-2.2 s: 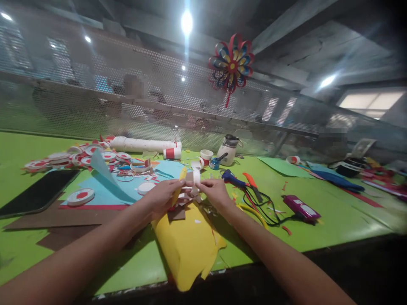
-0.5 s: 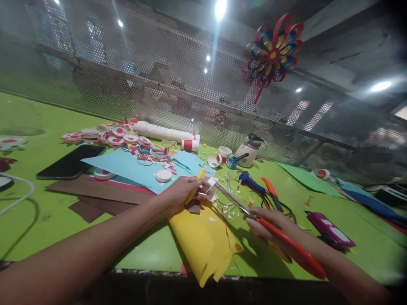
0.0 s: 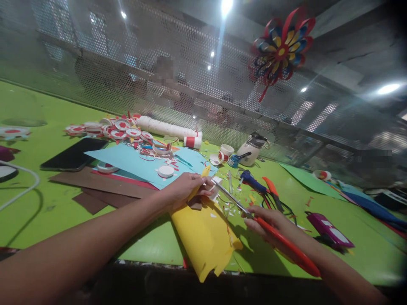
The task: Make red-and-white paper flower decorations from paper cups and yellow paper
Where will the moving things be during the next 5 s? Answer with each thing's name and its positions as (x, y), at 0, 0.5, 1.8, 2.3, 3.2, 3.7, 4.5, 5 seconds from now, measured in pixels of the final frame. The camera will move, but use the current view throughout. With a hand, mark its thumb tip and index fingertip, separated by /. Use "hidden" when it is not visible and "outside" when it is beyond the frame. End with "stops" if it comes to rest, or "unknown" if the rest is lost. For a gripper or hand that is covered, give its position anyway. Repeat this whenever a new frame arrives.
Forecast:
scissors with red and yellow handles: (258, 223) (258, 225) (245, 207) (254, 205) stops
blue hot glue gun: (251, 180) (251, 180) (251, 180) (251, 180) (251, 180) (251, 180) (248, 178) (272, 163)
narrow yellow paper cutout: (200, 181) (200, 183) (192, 167) (199, 171) (199, 168) (198, 167) (195, 162) (190, 156)
small white paper strip: (216, 182) (213, 177) (206, 171) (212, 175) (210, 184) (210, 177) hidden hidden
red-and-white paper cup cut into petals: (207, 195) (208, 194) (204, 185) (205, 187) (208, 185) stops
left hand: (211, 179)/(213, 186) (211, 181)/(213, 188) (201, 167)/(205, 170) (209, 172)/(213, 175) (210, 184)/(206, 186) (211, 180)/(202, 184) (209, 174)/(199, 177) (204, 167)/(194, 171)
right hand: (242, 224)/(244, 225) (242, 226)/(245, 230) (246, 211)/(243, 199) (214, 181)/(215, 186) (213, 188)/(220, 195) (224, 177)/(224, 184) (253, 184)/(253, 180) (264, 170)/(260, 167)

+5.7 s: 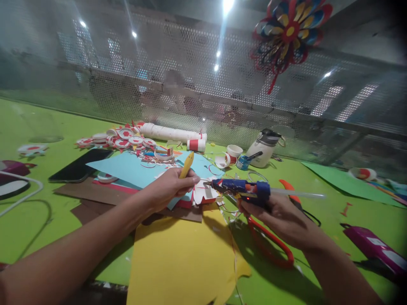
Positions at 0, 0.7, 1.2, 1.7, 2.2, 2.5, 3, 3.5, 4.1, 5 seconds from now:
blue hot glue gun: (245, 189) (246, 190) (246, 190) (246, 191) (247, 192) (248, 190) (261, 178) (262, 182) (267, 194) (267, 194)
narrow yellow paper cutout: (187, 166) (187, 167) (188, 168) (188, 168) (188, 169) (188, 168) (185, 165) (187, 170) (202, 188) (213, 212)
small white paper strip: (200, 182) (200, 184) (201, 185) (201, 185) (202, 185) (201, 185) (198, 181) hidden hidden (207, 189)
left hand: (202, 179)/(193, 184) (203, 182)/(194, 187) (203, 183)/(194, 187) (204, 184)/(195, 187) (203, 184)/(194, 187) (202, 183)/(193, 187) (200, 179)/(190, 184) (202, 185)/(194, 189) (213, 212)/(204, 214) (215, 203)/(208, 208)
right hand: (243, 206)/(243, 211) (245, 208)/(235, 203) (247, 208)/(244, 213) (247, 207)/(243, 210) (249, 211)/(249, 216) (249, 209)/(248, 213) (255, 193)/(255, 197) (266, 190)/(267, 181) (205, 196)/(204, 195) (217, 196)/(217, 200)

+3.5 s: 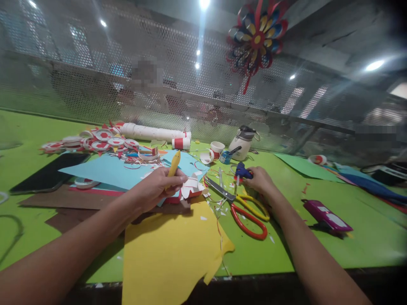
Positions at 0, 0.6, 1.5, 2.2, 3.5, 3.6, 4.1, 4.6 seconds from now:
narrow yellow paper cutout: (174, 166) (189, 181) (200, 201) (201, 201) (200, 198) stops
left hand: (189, 179)/(182, 183) (200, 201)/(192, 204) (202, 193)/(195, 199) (202, 192)/(197, 197) (204, 199)/(197, 198) stops
right hand: (246, 179)/(246, 172) (192, 188)/(191, 187) (202, 187)/(203, 191) (199, 187)/(200, 190) (199, 187)/(203, 192) (198, 187)/(203, 192) (199, 187)/(202, 192) (199, 184)/(204, 192)

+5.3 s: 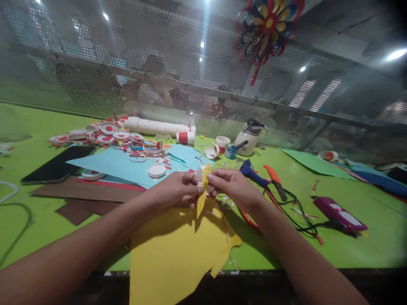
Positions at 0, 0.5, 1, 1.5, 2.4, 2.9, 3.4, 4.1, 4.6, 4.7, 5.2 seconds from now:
narrow yellow paper cutout: (203, 191) (204, 186) (203, 186) (201, 185) (200, 177) (207, 171) (209, 172) (204, 180) (198, 183) stops
small white paper strip: (200, 175) (200, 176) (200, 176) (200, 179) (203, 179) (212, 171) (215, 171) (212, 177) (205, 178) hidden hidden
round white paper cup base: (156, 171) (156, 171) (156, 171) (156, 171) (156, 171) (156, 171) (171, 175) (200, 184) (200, 190) stops
left hand: (208, 190)/(202, 190) (209, 190)/(201, 186) (209, 191)/(202, 189) (207, 187)/(200, 186) (200, 176)/(198, 178) (150, 143)/(149, 143) unknown
right hand: (205, 177)/(208, 189) (203, 182)/(207, 190) (203, 182)/(207, 190) (205, 181)/(206, 189) (206, 178)/(205, 184) (211, 172)/(213, 179) (213, 171)/(214, 176) (209, 182)/(209, 186) (200, 183)/(205, 188) (200, 182)/(205, 187) (205, 176)/(208, 180)

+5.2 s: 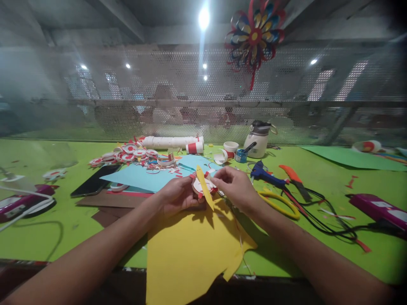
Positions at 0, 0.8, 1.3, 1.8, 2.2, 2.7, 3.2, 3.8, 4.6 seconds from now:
narrow yellow paper cutout: (205, 187) (206, 189) (207, 192) (210, 195) (209, 190) (210, 187) (210, 189) stops
round white paper cup base: (202, 186) (203, 186) (207, 191) (201, 190) (202, 193) (202, 195) (200, 199) stops
left hand: (199, 179)/(207, 180) (196, 169)/(204, 186) (206, 195)/(213, 189) (210, 197)/(210, 174) (207, 198)/(212, 176) (206, 193)/(209, 180) (207, 191)/(207, 190) stops
right hand: (210, 179)/(214, 182) (208, 186)/(210, 182) (211, 183)/(208, 182) (210, 187)/(207, 190) (208, 183)/(210, 187) (210, 179)/(214, 182) (206, 183)/(212, 186) stops

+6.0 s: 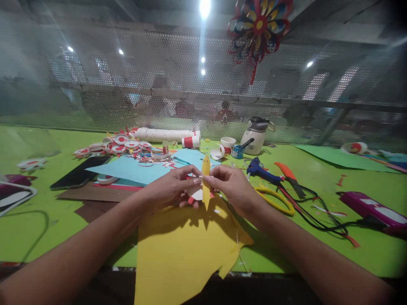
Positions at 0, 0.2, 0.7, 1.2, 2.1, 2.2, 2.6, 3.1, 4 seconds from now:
narrow yellow paper cutout: (206, 182) (206, 182) (206, 181) (205, 181) (203, 178) (199, 180) (198, 184) (198, 179) (196, 186)
left hand: (205, 179)/(203, 182) (204, 179)/(202, 182) (205, 178)/(203, 181) (204, 178)/(202, 181) (196, 189)/(200, 173) (197, 188)/(202, 173) (199, 188)/(207, 182) (196, 179)/(208, 180) (200, 185)/(207, 183)
right hand: (203, 178)/(210, 181) (202, 177)/(209, 181) (199, 180)/(208, 181) (199, 182)/(208, 182) (208, 172)/(209, 177) (205, 176)/(207, 181) (202, 178)/(202, 181) (205, 177)/(207, 185) (201, 182)/(204, 191)

